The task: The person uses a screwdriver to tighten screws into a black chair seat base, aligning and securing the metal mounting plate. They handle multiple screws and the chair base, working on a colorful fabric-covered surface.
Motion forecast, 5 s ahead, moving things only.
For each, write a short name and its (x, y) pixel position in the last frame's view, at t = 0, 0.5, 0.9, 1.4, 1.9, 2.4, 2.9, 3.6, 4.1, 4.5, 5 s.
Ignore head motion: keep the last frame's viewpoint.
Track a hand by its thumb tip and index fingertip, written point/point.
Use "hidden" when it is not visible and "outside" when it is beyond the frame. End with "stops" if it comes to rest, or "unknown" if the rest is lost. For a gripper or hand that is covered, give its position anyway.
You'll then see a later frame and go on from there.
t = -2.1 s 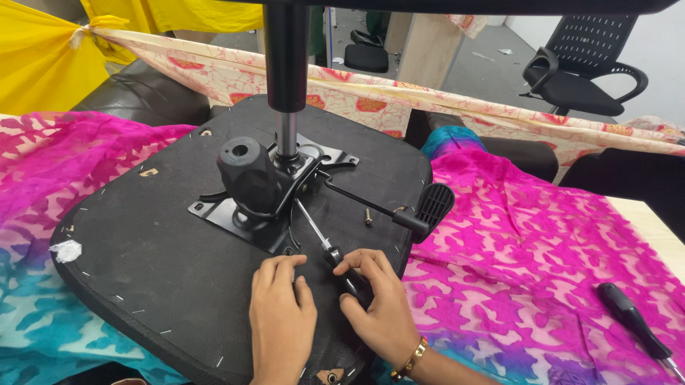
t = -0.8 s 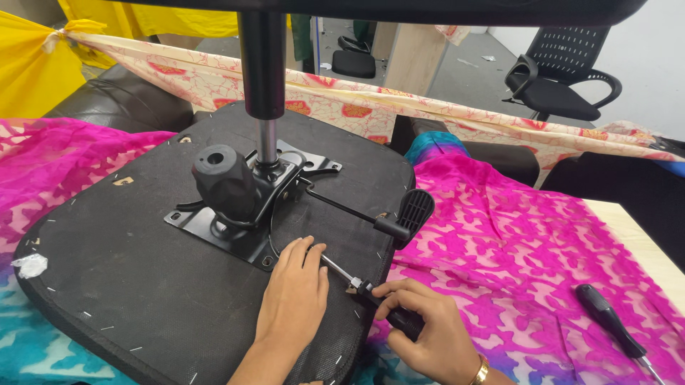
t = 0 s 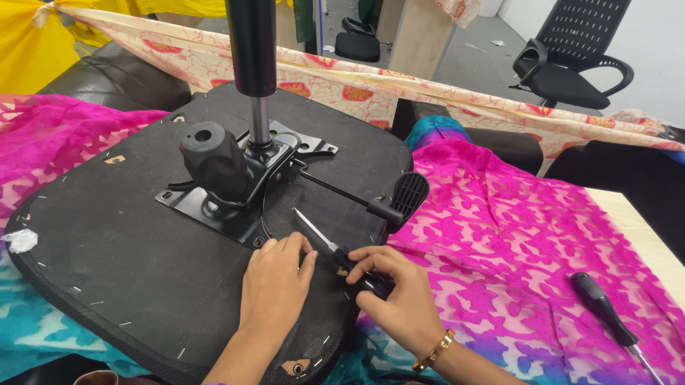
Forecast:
black-handled screwdriver: (341, 257) (322, 237) stops
bunch of silver screws: hidden hidden (233, 253) (175, 236) stops
black office chair seat with column and star base: (222, 217) (222, 217) (222, 217) (222, 217) (222, 217) (222, 217) (222, 217) (242, 212) (239, 212) (236, 208) (238, 201)
left hand: (315, 253)/(304, 256) (310, 258)/(298, 258) (246, 248)/(234, 254) (143, 251)/(132, 231) (189, 256)/(119, 244) (223, 239)/(152, 220) (144, 288)/(83, 319) (125, 284)/(88, 346) (105, 262)/(95, 323) (87, 249)/(59, 302) (101, 204)/(33, 192)
right hand: (366, 298)/(356, 282) (319, 284)/(319, 269) (314, 290)/(309, 264) (359, 183)/(363, 166) (349, 200)/(368, 200) (356, 199)/(373, 205) (369, 143)/(367, 149) (376, 154)/(397, 133) (387, 163)/(409, 168) (391, 173)/(413, 173) (399, 177)/(420, 161)

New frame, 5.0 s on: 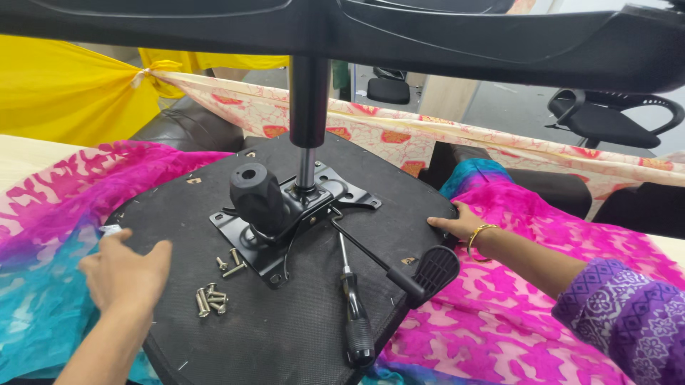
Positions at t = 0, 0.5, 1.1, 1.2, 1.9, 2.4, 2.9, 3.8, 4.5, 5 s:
black office chair seat with column and star base: (278, 244) (274, 245) (274, 245) (274, 245) (274, 245) (282, 236) (273, 244) (278, 256) (298, 253) (299, 256)
left hand: (168, 246)/(118, 234) (327, 239)/(280, 192) (380, 265)/(376, 204) (381, 256)/(370, 193) (350, 178)/(293, 128) (331, 106)/(282, 92) (322, 120)/(274, 102) (142, 320)/(87, 344) (162, 288)/(135, 336) (155, 276)/(140, 332)
right hand: (431, 222)/(454, 206) (420, 217)/(429, 204) (399, 267)/(386, 197) (399, 270)/(387, 195) (435, 220)/(437, 187) (414, 258)/(402, 263) (413, 269)/(406, 274) (393, 211)/(398, 195) (384, 186)/(409, 175) (377, 183)/(404, 196)

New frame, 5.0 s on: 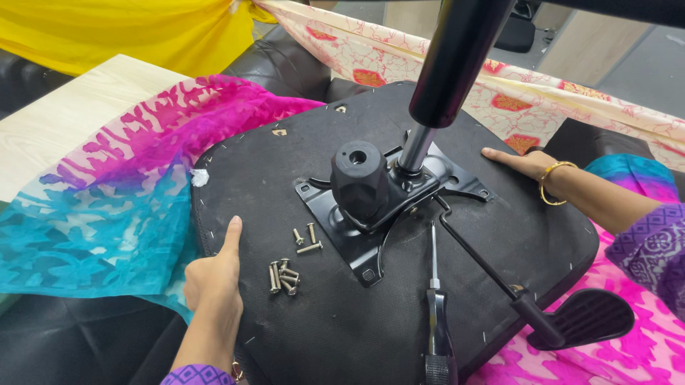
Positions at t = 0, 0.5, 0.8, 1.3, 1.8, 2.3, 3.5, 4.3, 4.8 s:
black office chair seat with column and star base: (380, 222) (390, 222) (417, 227) (428, 244) (430, 223) (420, 226) (404, 242) (399, 243) (383, 243)
left hand: (241, 221)/(223, 269) (246, 181)/(213, 216) (287, 160)/(248, 181) (298, 161)/(262, 167) (314, 212)/(275, 183) (381, 238)/(337, 181) (518, 147)/(459, 115) (480, 141)/(438, 110) (448, 185)/(431, 139)
right hand: (487, 154)/(513, 173) (516, 184)/(543, 211) (572, 235)/(595, 271) (586, 262)/(596, 295) (573, 257)/(602, 286) (571, 272)/(581, 304) (562, 280)/(555, 296) (556, 311)/(549, 301) (552, 316)/(558, 323)

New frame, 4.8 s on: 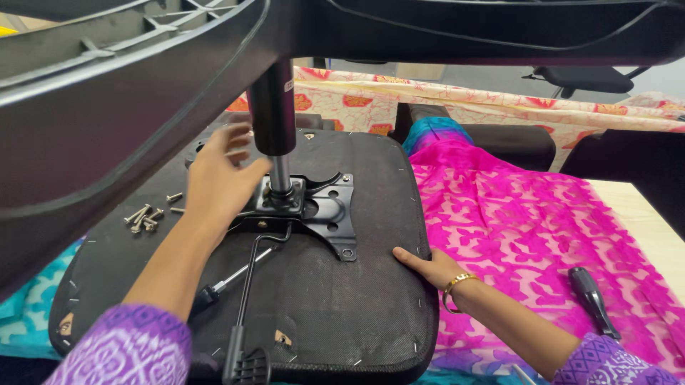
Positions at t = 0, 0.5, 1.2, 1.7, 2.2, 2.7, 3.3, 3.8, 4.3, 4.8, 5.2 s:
black-handled screwdriver: (214, 291) (230, 282) (252, 257) (350, 232) (397, 190) (380, 118) (361, 107) (356, 108) (362, 116) (361, 112) (394, 81)
left hand: (265, 166)/(246, 134) (248, 272)/(223, 275) (235, 212)/(241, 238) (323, 200)/(336, 210) (368, 199)/(365, 223) (345, 192)/(341, 180) (345, 196)/(342, 182) (345, 195)/(344, 181) (347, 197)/(345, 181) (346, 199)/(344, 183) (345, 192)/(338, 179)
right hand: (396, 252)/(417, 260) (374, 254)/(390, 214) (354, 281)/(361, 244) (364, 332)/(365, 239) (421, 198)/(427, 178) (386, 116)/(398, 88) (364, 114)/(380, 83) (359, 106)/(367, 82) (381, 100)/(381, 82) (375, 93)/(360, 89) (359, 101)/(355, 96)

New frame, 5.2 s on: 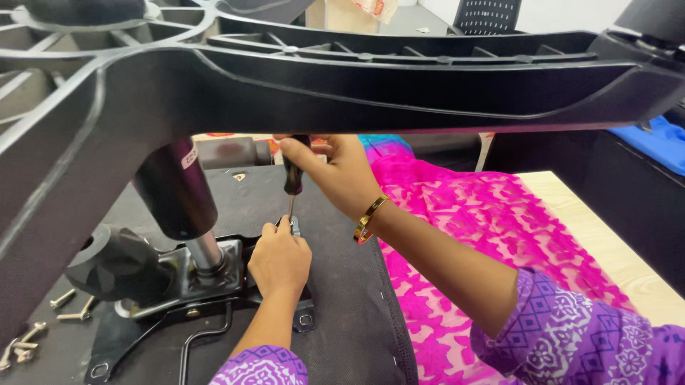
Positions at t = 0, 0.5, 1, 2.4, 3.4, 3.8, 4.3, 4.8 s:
left hand: (294, 235)/(285, 220) (295, 236)/(289, 219) (293, 238)/(288, 218) (293, 240)/(289, 218) (295, 240)/(290, 220) (311, 239)/(296, 218) (298, 234)/(292, 215) (299, 237)/(285, 215)
right hand: (285, 148)/(281, 140) (298, 134)/(295, 136) (303, 129)/(298, 124) (310, 134)/(302, 133) (290, 148)/(289, 129) (294, 144)/(295, 134) (289, 146)/(301, 135) (280, 146)/(278, 126)

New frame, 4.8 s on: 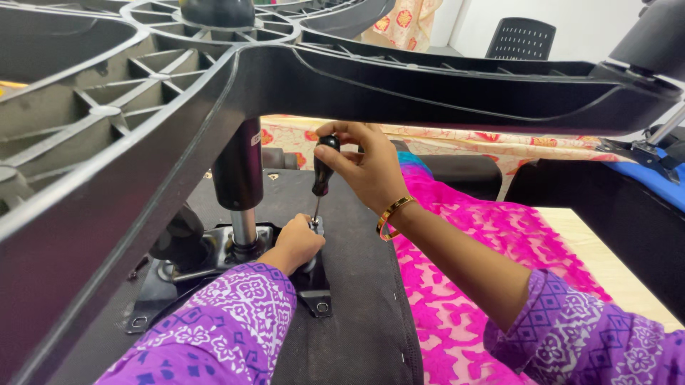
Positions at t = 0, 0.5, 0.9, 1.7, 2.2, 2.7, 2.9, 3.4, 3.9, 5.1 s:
black-handled screwdriver: (322, 180) (334, 180) (337, 182) (326, 177) (323, 175) (329, 176) (332, 175) (334, 181) (331, 178) (326, 174)
left hand: (317, 241)/(306, 219) (328, 233)/(319, 221) (331, 232)/(323, 224) (316, 235)/(309, 217) (312, 237)/(307, 209) (318, 239)/(309, 210) (317, 239)/(307, 211) (316, 242)/(307, 210) (318, 241)/(305, 210) (317, 244)/(301, 212)
right hand: (320, 150)/(320, 134) (348, 155)/(342, 146) (343, 160)/(351, 152) (329, 148)/(328, 126) (338, 146)/(327, 131) (332, 143)/(331, 133) (348, 142)/(337, 135) (337, 148)/(344, 138) (333, 153)/(332, 136) (335, 145)/(326, 129)

